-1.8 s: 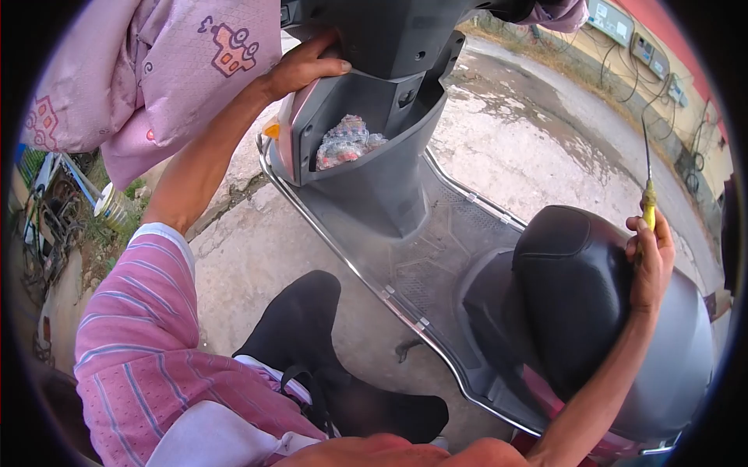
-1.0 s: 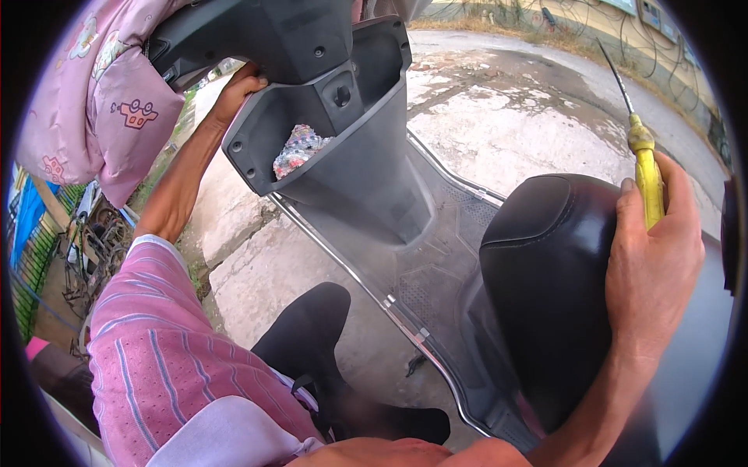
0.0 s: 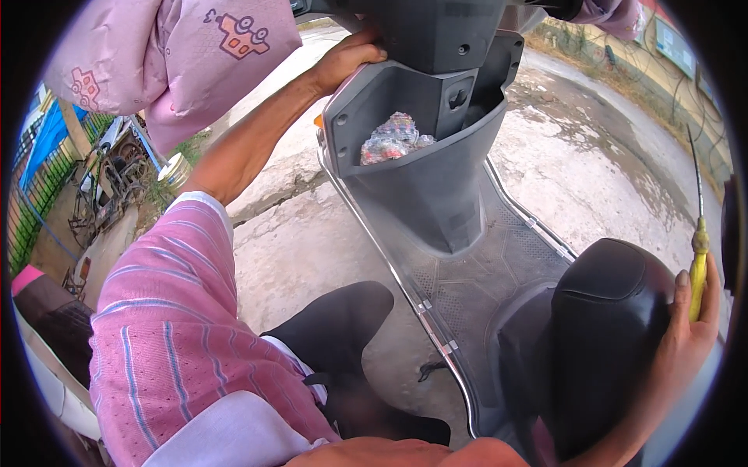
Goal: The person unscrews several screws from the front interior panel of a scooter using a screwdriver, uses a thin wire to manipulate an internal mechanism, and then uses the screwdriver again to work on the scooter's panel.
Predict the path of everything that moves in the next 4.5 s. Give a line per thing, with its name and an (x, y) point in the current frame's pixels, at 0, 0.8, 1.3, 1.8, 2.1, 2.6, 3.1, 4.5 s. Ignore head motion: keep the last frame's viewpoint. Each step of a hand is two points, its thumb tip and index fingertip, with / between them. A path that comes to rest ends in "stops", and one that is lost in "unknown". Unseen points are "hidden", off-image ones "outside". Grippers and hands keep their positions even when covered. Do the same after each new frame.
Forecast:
yellow-handled screwdriver: (700, 237) (529, 274) (406, 224) (393, 185) (391, 180) (397, 174) (403, 168) (454, 176)
left hand: (381, 51)/(398, 33) (377, 51)/(394, 46) (372, 53)/(372, 59) (380, 52)/(397, 40) (382, 53)/(400, 42) (387, 57)/(406, 31) (394, 60)/(406, 42) (403, 60)/(413, 38)
right hand: (692, 277)/(707, 254) (529, 318)/(546, 279) (426, 269)/(432, 230) (428, 223)/(422, 187) (433, 218)/(416, 184) (415, 176)/(414, 178) (414, 174)/(425, 182) (472, 201)/(476, 173)

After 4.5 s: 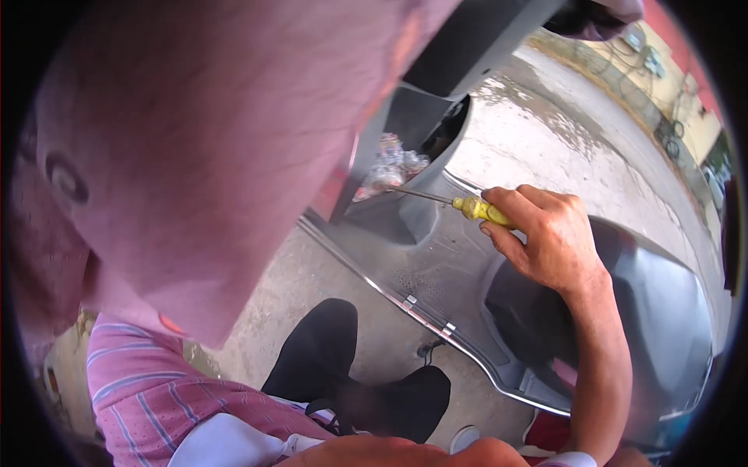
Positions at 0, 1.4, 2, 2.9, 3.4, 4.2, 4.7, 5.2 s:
yellow-handled screwdriver: (469, 205) (479, 153) (474, 118) (478, 120) (474, 121) (476, 121) (470, 121) (474, 170)
left hand: (369, 69)/(374, 40) (315, 69)/(330, 53) (308, 73)/(318, 51) (305, 74)/(308, 48) (302, 73)/(301, 46) (310, 71)/(308, 47) (299, 73)/(308, 51) (299, 59)/(306, 41)
right hand: (492, 227)/(493, 201) (485, 185)/(489, 164) (480, 149)/(485, 129) (489, 146)/(492, 126) (483, 149)/(487, 127) (484, 148)/(488, 126) (481, 148)/(484, 126) (484, 196)/(488, 179)

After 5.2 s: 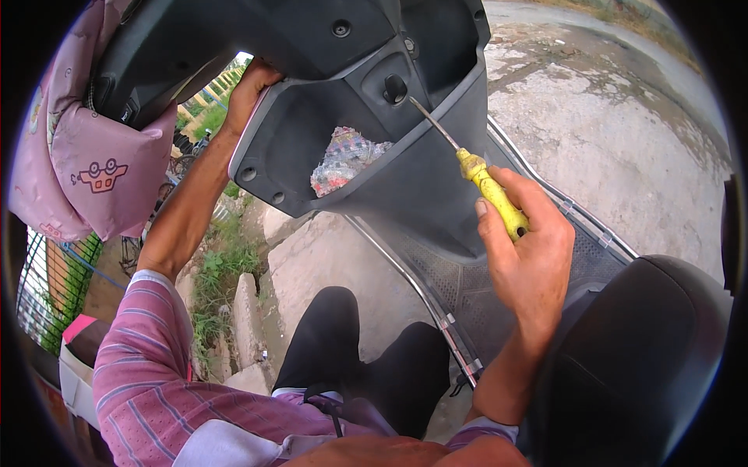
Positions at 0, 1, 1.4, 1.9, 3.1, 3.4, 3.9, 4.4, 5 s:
yellow-handled screwdriver: (470, 163) (458, 159) (483, 149) (495, 159) (512, 143) (504, 162) (517, 157) (498, 124) (517, 130)
left hand: (275, 73)/(288, 52) (286, 71)/(301, 46) (305, 70)/(316, 43) (301, 70)/(317, 59) (481, 86)/(507, 97) (473, 85)/(499, 100) (468, 69)/(490, 92) (458, 73)/(503, 91) (313, 109)/(311, 76)
right hand: (487, 204)/(498, 177) (469, 193)/(477, 179) (490, 171)/(491, 182) (488, 175)/(525, 197) (523, 150)/(524, 173) (504, 198)/(514, 199) (531, 189)/(545, 185) (539, 165)/(553, 158) (548, 175)/(555, 169)

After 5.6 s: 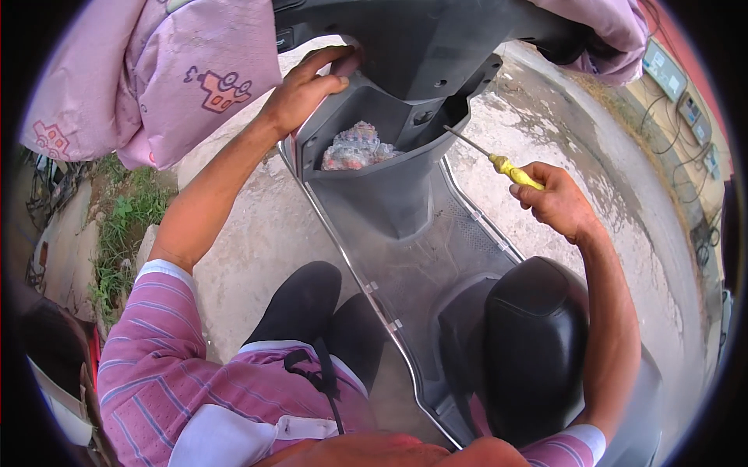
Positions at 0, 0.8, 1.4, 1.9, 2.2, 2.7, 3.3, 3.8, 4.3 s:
yellow-handled screwdriver: (500, 163) (501, 149) (499, 133) (504, 140) (518, 135) (531, 121) (512, 118) (501, 138) (491, 151)
left hand: (339, 82)/(349, 51) (325, 76)/(338, 52) (321, 78)/(333, 55) (322, 81)/(336, 55) (322, 82)/(336, 55) (339, 84)/(352, 56) (336, 79)/(349, 53) (334, 76)/(348, 53) (330, 134)/(341, 92)
right hand: (515, 188)/(518, 189) (508, 169)/(506, 182) (507, 161)/(503, 173) (510, 163)/(507, 177) (521, 155)/(515, 161) (535, 141)/(533, 143) (516, 136)/(516, 139) (510, 157)/(512, 153) (505, 173)/(507, 157)

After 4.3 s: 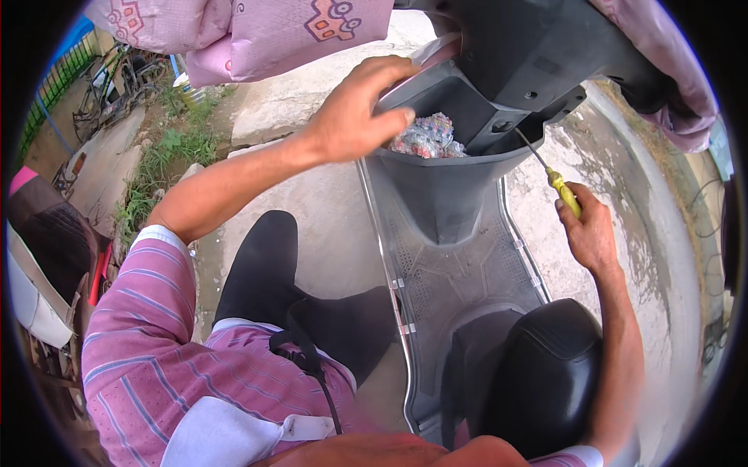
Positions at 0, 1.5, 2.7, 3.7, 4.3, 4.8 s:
yellow-handled screwdriver: (554, 177) (574, 184) (548, 187) (533, 169) (536, 117) (507, 75)
crumpled patterned rag: (428, 137) (460, 267) (456, 274) stops
left hand: (401, 113)/(422, 74) (478, 295)/(482, 286) (378, 145)/(377, 72) (393, 147)/(389, 83) (398, 146)/(386, 85) (395, 138)/(390, 104)
right hand: (562, 204)/(567, 188) (579, 210)/(583, 198) (561, 212)/(563, 196) (555, 204)/(555, 182) (567, 159)/(571, 131) (544, 98)/(546, 73)

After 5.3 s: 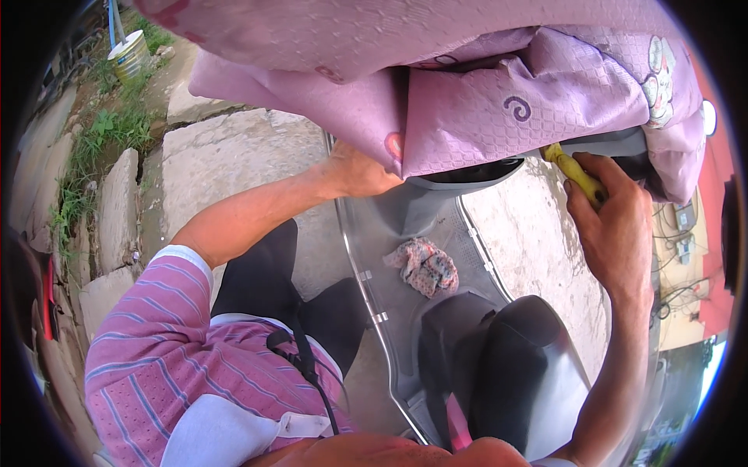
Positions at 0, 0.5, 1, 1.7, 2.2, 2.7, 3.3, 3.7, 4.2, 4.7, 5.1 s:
yellow-handled screwdriver: (554, 154) (575, 161) (595, 169) (552, 134) (594, 170) (552, 140) (492, 249) (477, 252) (464, 249) (450, 226) (449, 216)
left hand: (414, 164)/(411, 145) (409, 171)/(406, 155) (421, 175)/(428, 142) (403, 166)/(413, 118) (396, 172)/(403, 134) (397, 160)/(407, 108) (392, 152)/(397, 95) (380, 157)/(381, 85) (371, 161)/(382, 82) (375, 158)/(393, 87) (375, 157)/(390, 85)
right hand: (578, 189)/(581, 162) (581, 153)/(574, 150) (585, 166)/(580, 152) (572, 142)/(573, 135) (579, 160)/(586, 155) (575, 169)/(586, 160) (504, 283)/(514, 270) (487, 282)/(494, 268) (474, 277)/(476, 262) (462, 254)/(465, 234) (461, 242)/(466, 223)

